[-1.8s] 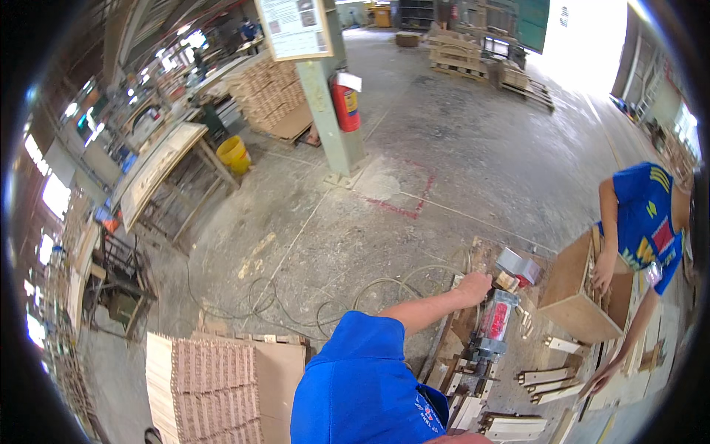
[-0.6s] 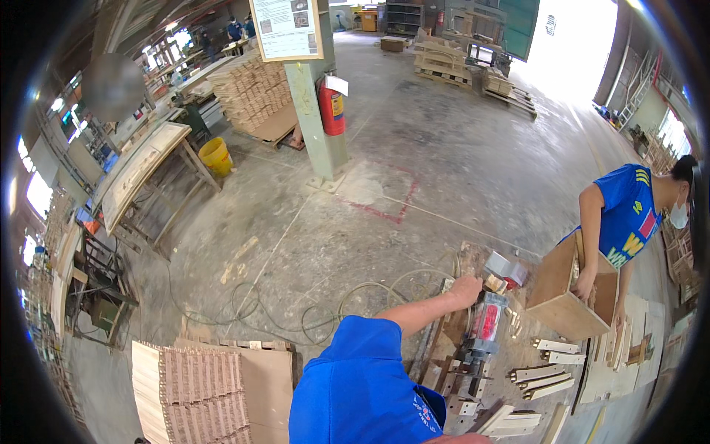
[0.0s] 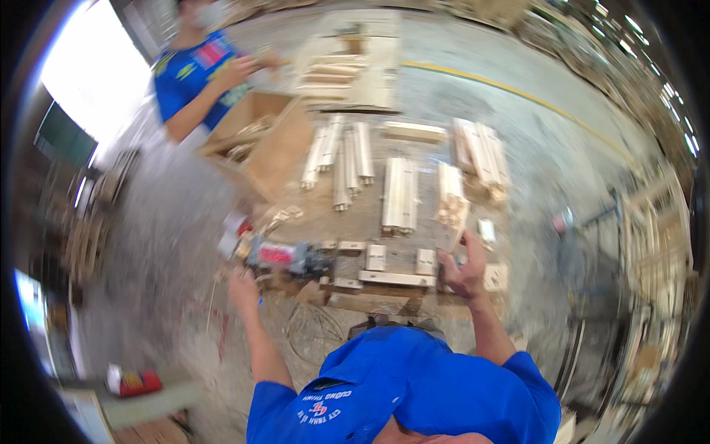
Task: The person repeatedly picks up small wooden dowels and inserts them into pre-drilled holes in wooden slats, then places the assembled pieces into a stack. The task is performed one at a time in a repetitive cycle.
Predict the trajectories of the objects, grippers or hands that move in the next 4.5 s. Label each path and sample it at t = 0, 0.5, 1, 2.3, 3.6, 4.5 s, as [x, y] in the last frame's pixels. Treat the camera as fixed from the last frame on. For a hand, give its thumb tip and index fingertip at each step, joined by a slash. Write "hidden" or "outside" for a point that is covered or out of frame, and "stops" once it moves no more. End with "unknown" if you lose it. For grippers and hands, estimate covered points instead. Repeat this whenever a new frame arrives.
bundle of doweled wooden slats: [451, 205] [552, 299] [565, 398] [569, 414] outside outside
left hand: [249, 268]/[242, 269] [328, 248]/[321, 243] [485, 315]/[484, 310] [505, 332]/[503, 328] [536, 343]/[533, 334] [528, 343]/[527, 334]
right hand: [444, 253]/[459, 228] [533, 313]/[549, 299] [563, 398]/[561, 392] [571, 412]/[566, 412] outside [570, 443]/outside

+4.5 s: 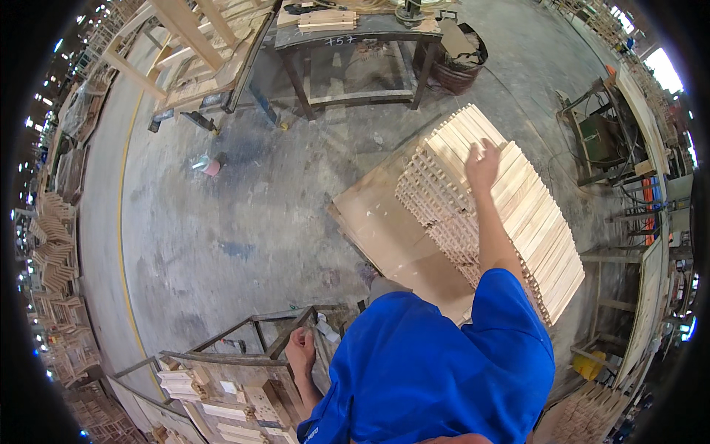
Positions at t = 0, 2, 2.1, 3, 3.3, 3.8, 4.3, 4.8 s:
left hand: [310, 332]/[301, 327] outside outside outside outside outside outside outside
right hand: [472, 146]/[482, 139] [261, 402]/[260, 398] [262, 402]/[260, 397] [260, 404]/[258, 397] [260, 407]/[258, 400] outside/[245, 443] stops

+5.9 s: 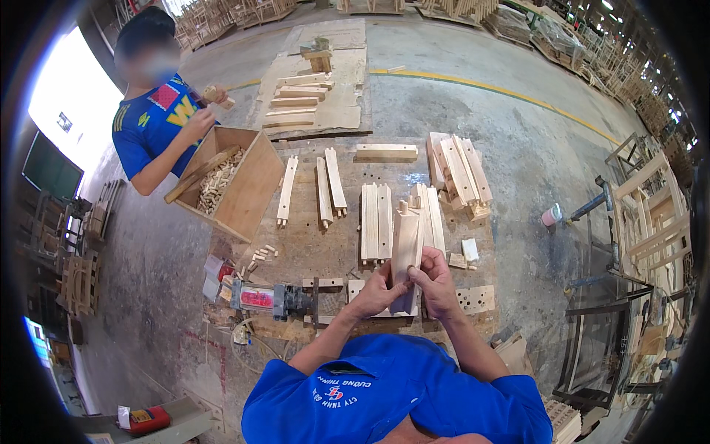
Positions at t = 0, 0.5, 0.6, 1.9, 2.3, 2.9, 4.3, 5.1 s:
bundle of doweled wooden slats: [406, 255] [411, 262] [413, 262] [397, 260] [393, 253] [374, 297] [378, 299] [380, 301]
left hand: [411, 286]/[409, 262] [413, 294]/[413, 270] [413, 292]/[412, 268] [407, 290]/[407, 266] [413, 286]/[404, 266] [305, 301]/[302, 292] [227, 314]/[226, 315] [227, 313]/[224, 316]
right hand: [411, 271]/[417, 250] [410, 281]/[412, 255] [413, 279]/[417, 257] [410, 263]/[405, 248] [394, 281]/[406, 248] [386, 305]/[373, 287] [378, 314]/[369, 283] [378, 309]/[371, 282]

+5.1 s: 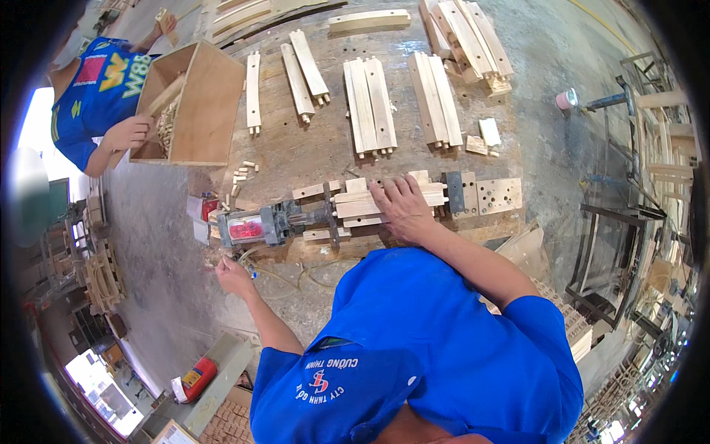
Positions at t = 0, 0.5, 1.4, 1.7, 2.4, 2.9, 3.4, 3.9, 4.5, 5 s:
bundle of doweled wooden slats: [388, 201] [390, 200] [387, 199] [396, 140] [519, 131] [558, 173] [594, 251] [589, 345] [573, 361] [575, 358]
left hand: [224, 252]/[223, 256] [220, 254]/[223, 258] [222, 243]/[221, 251] [225, 245]/[224, 252] [226, 245]/[223, 250] [215, 221]/[192, 226] [365, 144]/[338, 132] [549, 190]/[538, 170] [568, 208]/[562, 190] [559, 214]/[551, 198]
right hand: [387, 210]/[374, 180] [386, 212]/[374, 180] [389, 212]/[385, 194] [398, 151]/[397, 138] [533, 121]/[513, 111] [569, 170]/[552, 155] [597, 244]/[587, 240] [591, 345]/[581, 349] [576, 357]/[566, 370] [575, 356]/[570, 365]

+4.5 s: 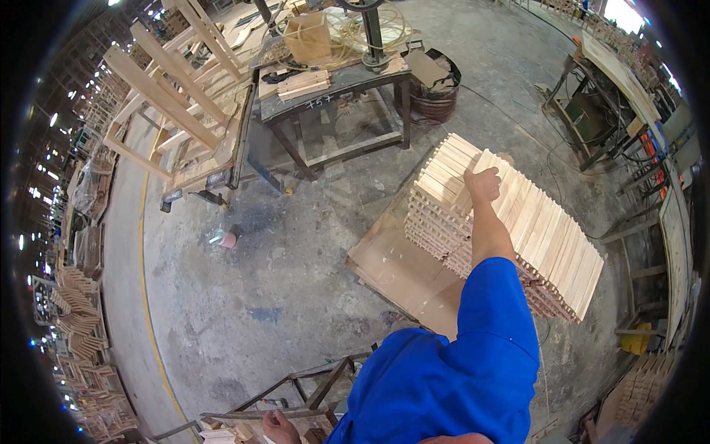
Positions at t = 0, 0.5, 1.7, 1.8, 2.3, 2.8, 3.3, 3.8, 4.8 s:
left hand: [278, 409]/[271, 410] [289, 415]/[283, 417] [299, 414]/[290, 411] [302, 419]/[294, 414] outside outside outside outside outside
right hand: [468, 171]/[493, 172] [468, 173]/[483, 170] [376, 302]/[373, 288] [371, 332]/[369, 320] [366, 383]/[363, 371] [338, 410]/[335, 402] [315, 407]/[312, 401] [307, 422]/[307, 414] [291, 434]/[287, 428]

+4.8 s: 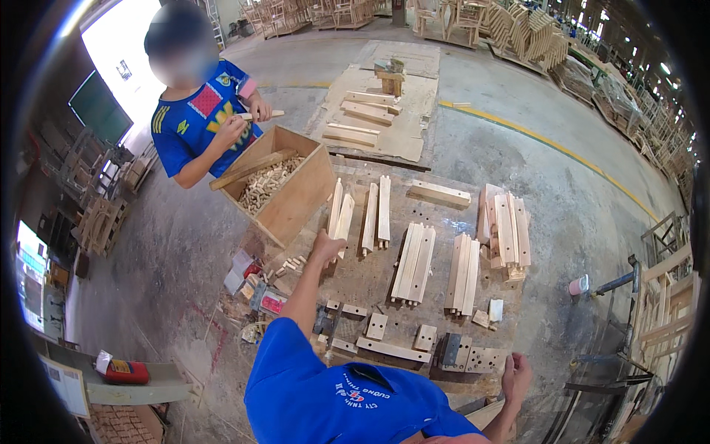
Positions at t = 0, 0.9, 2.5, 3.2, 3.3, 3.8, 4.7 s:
bundle of doweled wooden slats: [338, 219] [447, 294] [393, 333] [396, 339] stops
left hand: [348, 242]/[341, 237] [432, 322]/[426, 299] [277, 315]/[270, 308] [249, 316]/[243, 312] [249, 316]/[243, 311] [240, 309]/[237, 310] [241, 309]/[241, 312]
right hand: [509, 358]/[512, 355] [440, 311]/[448, 303] [397, 344]/[396, 328] [391, 360]/[396, 322] [392, 360]/[396, 322] [395, 345]/[395, 320] [397, 345]/[398, 320]

